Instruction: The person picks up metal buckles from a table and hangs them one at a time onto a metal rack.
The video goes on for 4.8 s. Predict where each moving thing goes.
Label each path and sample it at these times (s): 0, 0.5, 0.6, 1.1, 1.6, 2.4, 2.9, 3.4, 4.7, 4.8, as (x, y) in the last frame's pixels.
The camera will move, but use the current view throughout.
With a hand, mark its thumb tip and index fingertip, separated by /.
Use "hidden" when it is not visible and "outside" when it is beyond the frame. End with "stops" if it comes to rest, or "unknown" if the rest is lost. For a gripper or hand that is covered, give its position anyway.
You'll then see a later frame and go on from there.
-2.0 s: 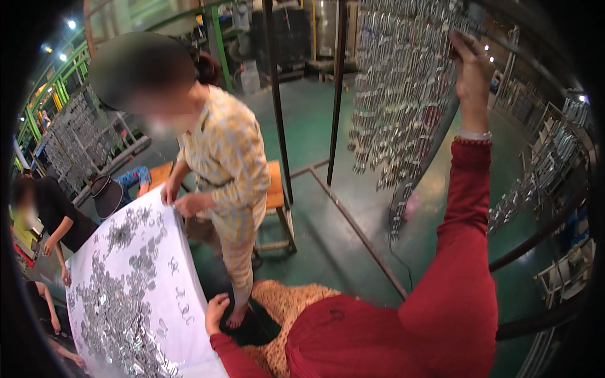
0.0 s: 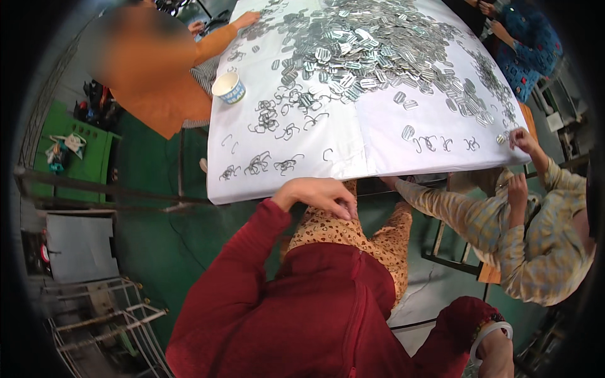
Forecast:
slotted metal buckle: (407, 132) (407, 132) (407, 132) (407, 132) (412, 131) (392, 148) (388, 147) (387, 145) (393, 146) (394, 149)
slotted metal buckle: (399, 97) (399, 97) (399, 97) (399, 97) (399, 97) (392, 102) (387, 105) (382, 142) hidden hidden
small wire hook: hidden hidden hidden (310, 76) (352, 115) hidden hidden hidden hidden hidden
left hand: (349, 218)/(353, 217) (318, 95)/(320, 91) (326, 98)/(327, 95) (308, 80)/(308, 76) (351, 121)/(347, 118) (417, 114)/(416, 104) (392, 100)/(385, 101) (378, 143)/(372, 144) (376, 151)/(378, 147) (378, 153)/(380, 148)

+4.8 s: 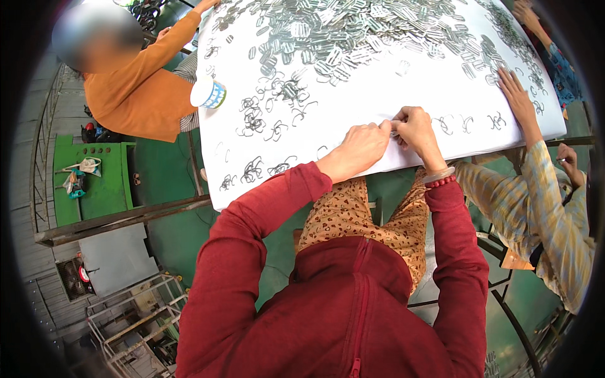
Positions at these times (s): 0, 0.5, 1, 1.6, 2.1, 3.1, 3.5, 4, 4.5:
slotted metal buckle: (394, 132) (389, 123) (390, 127) (391, 127) (404, 160) (423, 228) (452, 219) (439, 198) (401, 193)
small wire hook: hidden hidden hidden hidden hidden hidden hidden (297, 102) (313, 98)
left hand: (377, 137)/(378, 130) (374, 123)/(373, 119) (371, 127)/(373, 123) (374, 131)/(375, 127) (391, 137)/(386, 131) (393, 128)/(393, 121) (416, 184)/(408, 180) (296, 104)/(296, 101) (310, 103)/(312, 98)
right hand: (395, 121)/(397, 124) (396, 115)/(394, 113) (397, 117)/(396, 116) (396, 118)/(396, 118) (400, 118)/(399, 117) (431, 226)/(435, 214) (459, 219)/(462, 204) (451, 199)/(454, 180) (411, 194)/(414, 174)

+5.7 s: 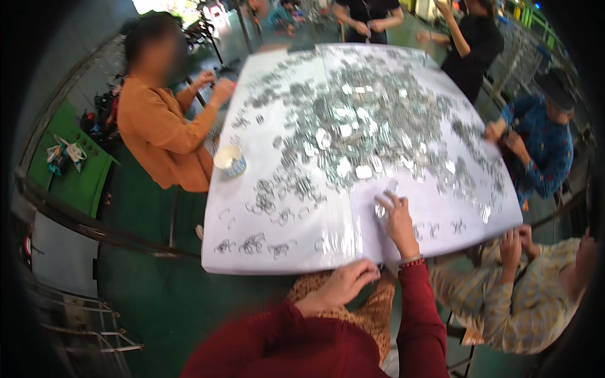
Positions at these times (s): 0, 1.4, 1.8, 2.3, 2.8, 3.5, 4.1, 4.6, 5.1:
slotted metal buckle: hidden (372, 272) (383, 281) hidden hidden hidden hidden hidden hidden
slotted metal buckle: (380, 210) (385, 259) (394, 267) (389, 269) (396, 271) hidden hidden (372, 274) (369, 284)
slotted metal buckle: (392, 185) (392, 185) (392, 185) (392, 185) (392, 185) (389, 183) (402, 256) (397, 267) (389, 275)
small wire hook: hidden (377, 266) (388, 275) hidden hidden hidden hidden hidden hidden
small wire hook: hidden (295, 216) (312, 200) (348, 209) (394, 272) hidden hidden (377, 275) (374, 283)
left hand: (374, 274)/(374, 272) (373, 276)/(372, 262) (308, 198)/(309, 195) (342, 212)/(344, 208) (391, 273)/(391, 266) (378, 296)/(379, 290) (391, 281)/(390, 274) (382, 280)/(382, 269) (307, 198)/(305, 197)
right hand: (387, 214)/(379, 197) (391, 265)/(396, 254) (399, 273)/(403, 262) (394, 274)/(399, 264) (391, 278)/(398, 264) (382, 184)/(391, 180) (408, 260)/(412, 245) (405, 271)/(412, 259) (398, 278)/(403, 267)

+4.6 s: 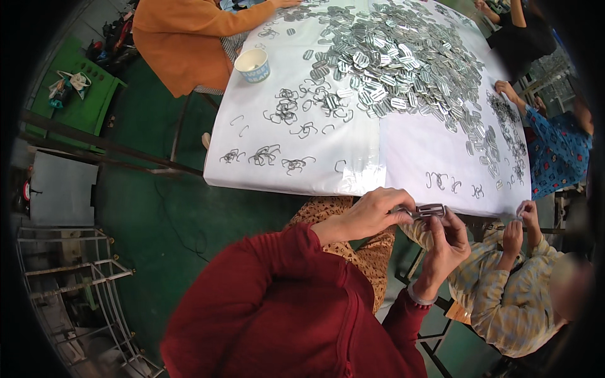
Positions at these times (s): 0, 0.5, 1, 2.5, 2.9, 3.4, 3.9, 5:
slotted metal buckle: (404, 211) (396, 221) hidden hidden hidden hidden hidden hidden
slotted metal buckle: (430, 210) (420, 217) (424, 222) hidden hidden hidden hidden hidden
slotted metal buckle: hidden hidden hidden (371, 128) (392, 126) (419, 197) (424, 227) (433, 231)
small wire hook: hidden (340, 107) (425, 219) hidden hidden (408, 231) (411, 231) hidden
small wire hook: hidden hidden hidden hidden (376, 142) (376, 142) (376, 142) (432, 231)
left hand: (410, 221)/(411, 209) (339, 116)/(337, 115) (415, 223)/(419, 214) (388, 233)/(390, 226) (393, 242)/(394, 235) (408, 239)/(410, 229) (409, 237)/(407, 222) (426, 233)/(425, 224)
right hand: (434, 219)/(444, 208) (424, 224)/(432, 213) (422, 225)/(427, 214) (375, 123)/(374, 122) (392, 128)/(393, 125) (421, 202)/(427, 187) (426, 237)/(434, 226) (428, 235)/(429, 230)

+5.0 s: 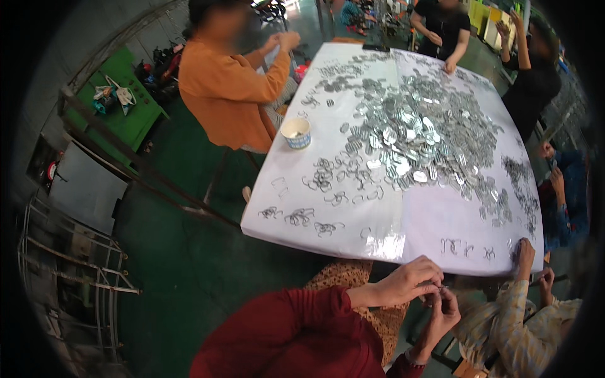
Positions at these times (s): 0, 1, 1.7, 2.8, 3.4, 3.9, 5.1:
slotted metal buckle: (441, 287) hidden hidden (416, 286) (411, 288) hidden hidden
slotted metal buckle: hidden hidden (437, 214) (437, 286) (429, 286) (433, 280) hidden
small wire hook: (439, 285) hidden hidden (424, 286) (420, 288) hidden hidden
small wire hook: hidden hidden hidden (379, 194) (381, 192) (439, 277) hidden
left hand: (434, 288)/(434, 281) (419, 297)/(420, 291) (417, 296)/(418, 290) (403, 262)/(405, 248) (378, 188)/(376, 186) (424, 286)/(427, 280) (417, 286)/(418, 282)
right hand: (437, 292)/(438, 287) (431, 194)/(428, 184) (435, 216)/(436, 214) (438, 291)/(445, 281) (432, 291)/(438, 280) (431, 288)/(436, 281) (432, 215)/(440, 209)

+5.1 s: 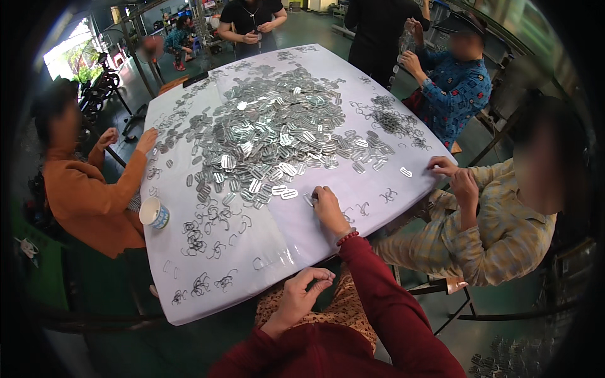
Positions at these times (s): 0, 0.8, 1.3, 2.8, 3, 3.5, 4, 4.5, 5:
slotted metal buckle: (310, 200) (328, 238) (327, 269) (326, 275) (326, 272) (336, 272) hidden hidden hidden
slotted metal buckle: hidden hidden hidden hidden hidden (272, 199) (279, 196) (307, 218) (301, 224)
left hand: (328, 281)/(326, 278) (331, 276)/(328, 270) (334, 275)/(321, 262) (326, 271)/(324, 266) (328, 272)/(323, 266) (334, 279)/(331, 273) (333, 285)/(329, 278) (335, 279)/(333, 273) (336, 271)/(333, 266)
right hand: (309, 201)/(312, 191) (335, 235)/(332, 225) (345, 263)/(345, 252) (339, 271)/(340, 261) (340, 273)/(340, 264) (346, 277)/(350, 249) (294, 193)/(285, 186) (317, 205)/(319, 196) (314, 218)/(316, 213)

